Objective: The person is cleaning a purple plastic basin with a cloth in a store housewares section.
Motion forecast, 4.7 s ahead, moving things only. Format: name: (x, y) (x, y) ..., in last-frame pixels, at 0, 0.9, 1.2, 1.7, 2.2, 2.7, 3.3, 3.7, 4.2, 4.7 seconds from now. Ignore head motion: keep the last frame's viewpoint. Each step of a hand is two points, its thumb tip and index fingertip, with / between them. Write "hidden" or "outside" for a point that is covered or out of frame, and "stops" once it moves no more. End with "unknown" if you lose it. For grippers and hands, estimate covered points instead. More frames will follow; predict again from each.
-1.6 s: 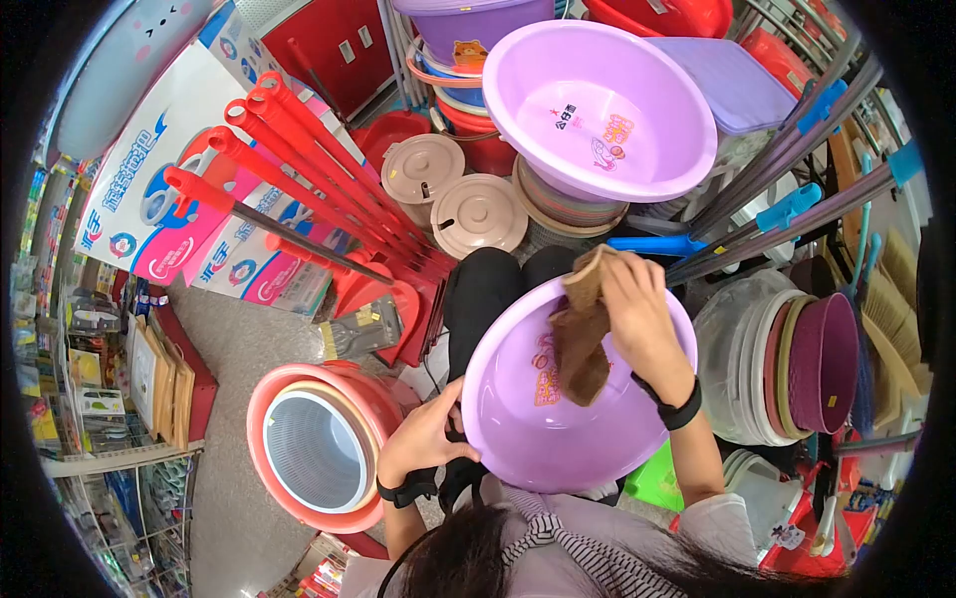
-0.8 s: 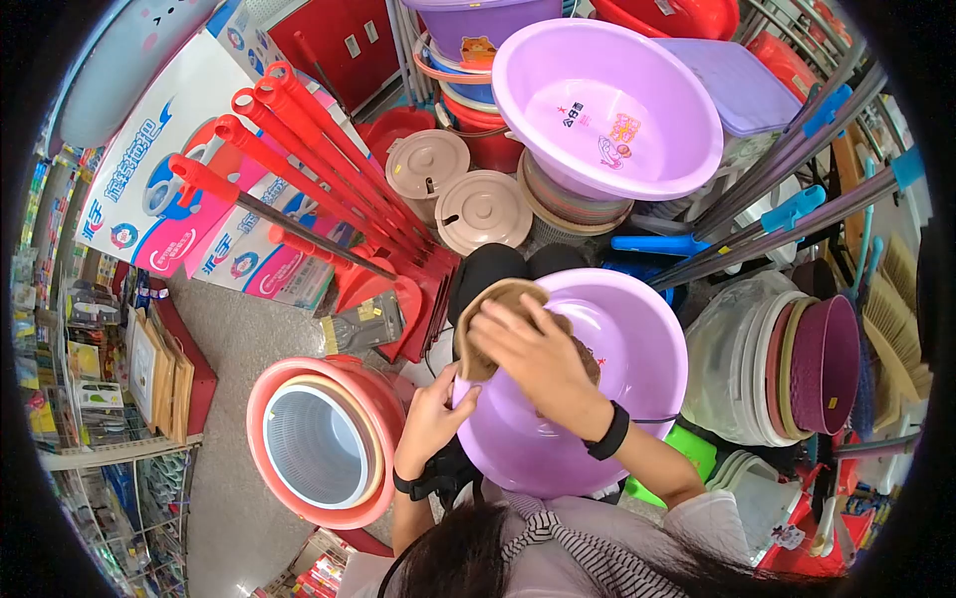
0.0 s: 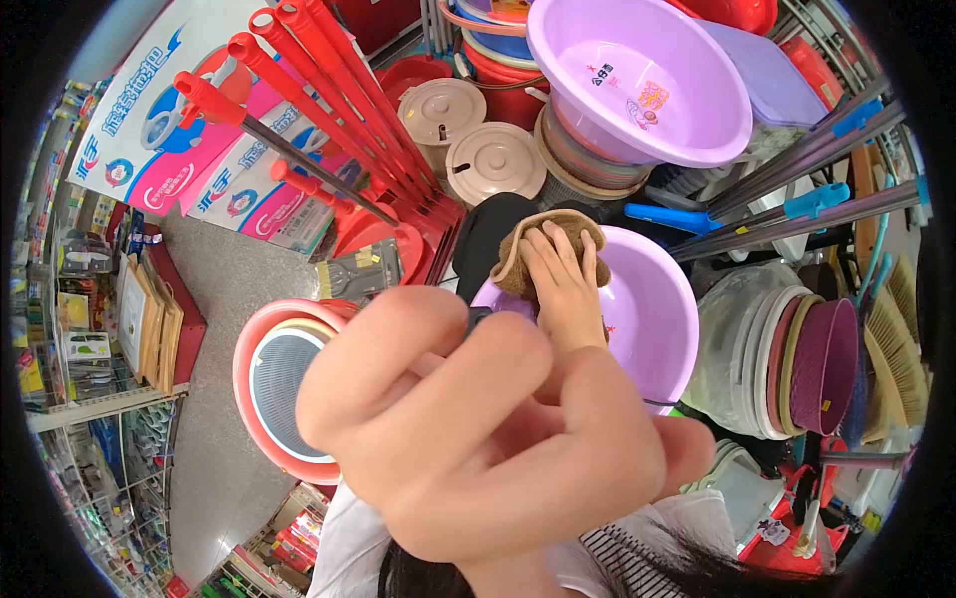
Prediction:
purple plastic basin: (627, 321) (620, 322) (618, 322) (628, 310) (608, 326) (587, 342) (588, 337) (589, 339) (581, 339) (589, 340)
brown cleaning cloth: (544, 257) (545, 254) (545, 253) (547, 252) (551, 252) (555, 251) (613, 287) (572, 245) (622, 314) (612, 253)
left hand: (694, 427)/(519, 374) (679, 439)/(644, 406) (647, 490)/(651, 474) (680, 455)/(705, 432) (549, 304)/(562, 276) (492, 316)/(475, 292) (496, 317)/(481, 295) (485, 324)/(473, 301) (486, 330)/(475, 309) (488, 332)/(478, 313)

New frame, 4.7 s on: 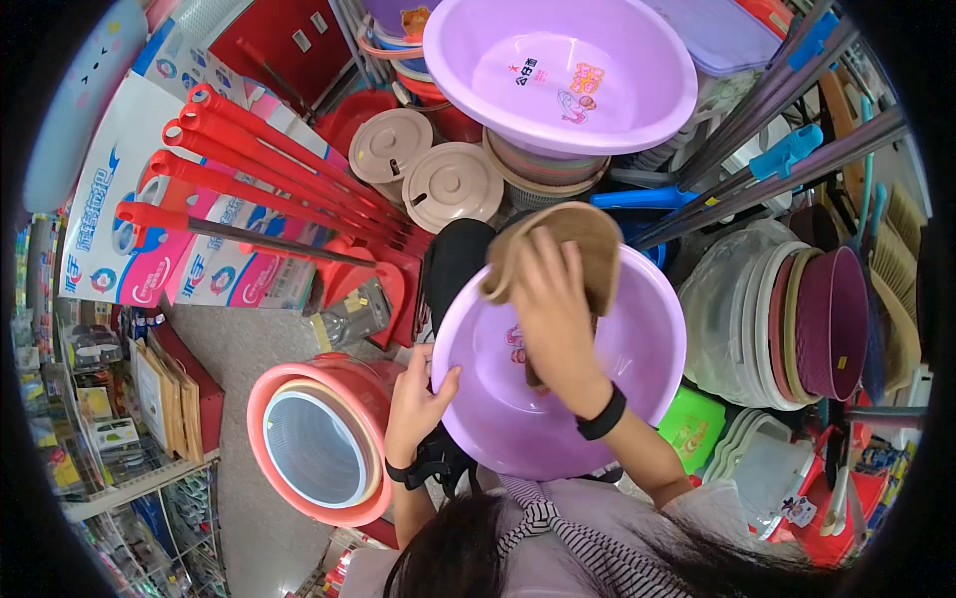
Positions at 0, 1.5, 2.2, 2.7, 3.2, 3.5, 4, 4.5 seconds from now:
purple plastic basin: (556, 362) (547, 374) (536, 373) (529, 357) (593, 367) (579, 369) (591, 366) (577, 371)
brown cleaning cloth: (560, 269) (553, 294) (554, 302) (587, 330) (577, 289) (556, 276) (519, 309) (594, 297)
left hand: (456, 369)/(443, 353) (450, 438)/(452, 403) (429, 376)/(424, 370) (430, 373)/(424, 364) (482, 399)/(470, 362) (473, 384)/(456, 361) (477, 377)/(456, 377) (478, 382)/(459, 383)
right hand: (537, 300)/(539, 264) (545, 286)/(537, 240) (574, 289)/(573, 244) (641, 325)/(659, 307) (584, 278)/(568, 244) (522, 299)/(511, 261) (487, 355)/(467, 328) (612, 286)/(598, 245)

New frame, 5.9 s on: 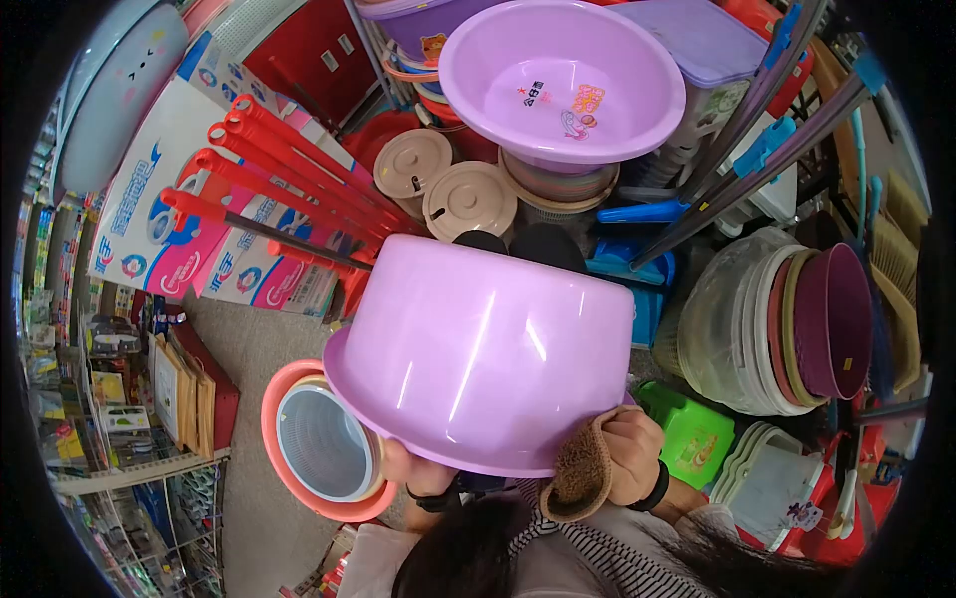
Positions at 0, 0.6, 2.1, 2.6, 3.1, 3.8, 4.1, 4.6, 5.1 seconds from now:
purple plastic basin: (485, 356) (412, 317) (466, 259) (422, 272) (489, 292) (464, 297) (466, 307) (473, 281) (471, 255)
brown cleaning cloth: (583, 468) (624, 400) (521, 308) (497, 269) (562, 297) (497, 366) (530, 307) (534, 314) (507, 319)
left hand: (348, 440)/(368, 377) (401, 453)/(373, 382) (452, 423)/(445, 394) (441, 429)/(442, 414) (474, 436)/(482, 420) (472, 464)/(441, 409) (493, 444)/(481, 423) (470, 431)/(465, 411) (440, 424)/(431, 431)
right hand: (573, 468)/(575, 446) (668, 407)/(640, 351) (519, 383)/(472, 325) (502, 350)/(466, 308) (572, 298)/(535, 241) (478, 447)/(441, 395) (536, 301)/(520, 262) (529, 373)/(493, 321) (491, 426)/(446, 383)

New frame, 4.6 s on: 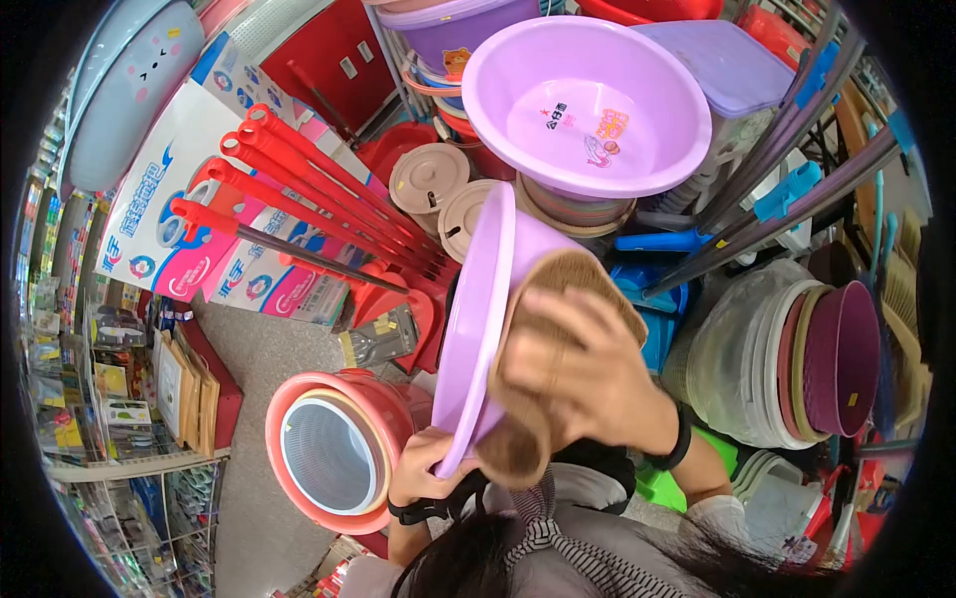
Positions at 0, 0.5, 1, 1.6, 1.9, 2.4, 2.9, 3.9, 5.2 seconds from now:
purple plastic basin: (490, 314) (488, 285) (490, 272) (486, 302) (461, 345) (491, 246) (466, 332) (471, 317) (454, 293)
brown cleaning cloth: (553, 359) (525, 360) (520, 365) (497, 401) (514, 379) (485, 354) (533, 346) (528, 347) (492, 350)
left hand: (479, 462)/(476, 444) (449, 453)/(440, 459) (457, 462)/(450, 447) (451, 465)/(430, 436) (446, 466)/(431, 447) (437, 449)/(422, 439) (462, 441)/(440, 421) (476, 444)/(451, 432) (412, 441)/(404, 435)
right hand: (544, 416)/(512, 365) (503, 463)/(460, 422) (496, 462)/(446, 412) (486, 481)/(414, 461) (531, 364)/(506, 307) (466, 471)/(410, 424) (499, 417)/(468, 365) (533, 360)/(510, 299) (476, 451)/(427, 403)

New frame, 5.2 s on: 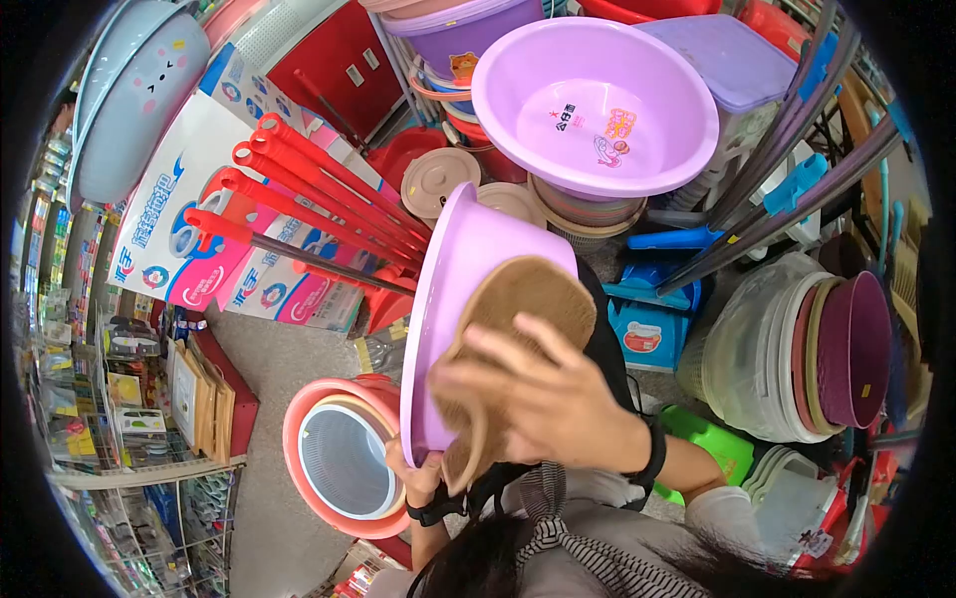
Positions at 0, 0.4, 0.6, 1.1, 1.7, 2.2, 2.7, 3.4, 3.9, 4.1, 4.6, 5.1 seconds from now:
purple plastic basin: (471, 296) (476, 336) (497, 362) (461, 301) (453, 340) (456, 403) (424, 357) (424, 360) (425, 330) (438, 324) stops
brown cleaning cloth: (511, 351) (552, 334) (550, 319) (525, 335) (529, 355) (507, 311) (499, 324) (504, 342) (500, 332) (502, 337) (502, 355) hidden
left hand: (431, 444)/(423, 438) (435, 452)/(425, 438) (464, 462)/(452, 448) (450, 452)/(436, 444) (401, 441)/(397, 443) (399, 446)/(398, 438) (396, 451)/(390, 437) (386, 451)/(386, 437) (389, 456)/(385, 442) (391, 461)/(384, 442) (378, 450)/(382, 440) (389, 454)/(388, 441)
right hand: (497, 452)/(448, 405) (593, 291)/(587, 245) (533, 317)/(528, 255) (495, 456)/(460, 420) (510, 462)/(494, 421) (485, 364)/(466, 314) (470, 393)/(438, 356) (487, 388)/(461, 346) (465, 389)/(442, 335) (472, 394)/(449, 341) (484, 412)/(454, 366) unknown

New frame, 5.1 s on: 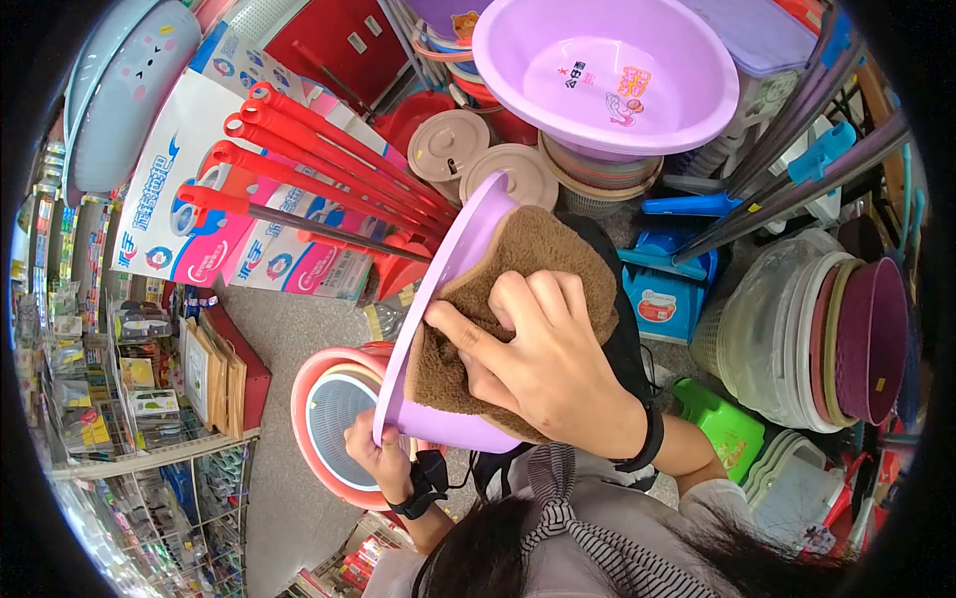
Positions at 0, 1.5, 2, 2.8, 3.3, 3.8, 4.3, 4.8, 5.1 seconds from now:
purple plastic basin: (433, 292) (423, 292) (423, 290) (429, 303) (422, 313) (453, 356) (446, 347) (449, 335) (459, 326)
brown cleaning cloth: hidden (508, 294) (495, 311) (507, 321) (503, 321) (513, 305) (514, 293) (506, 277) (525, 257)
left hand: (388, 428)/(390, 413) (379, 410)/(380, 394) (382, 407)/(385, 394) (389, 417)/(387, 402) (387, 425)/(387, 411) (383, 430)/(385, 416) (366, 436)/(374, 416) stops

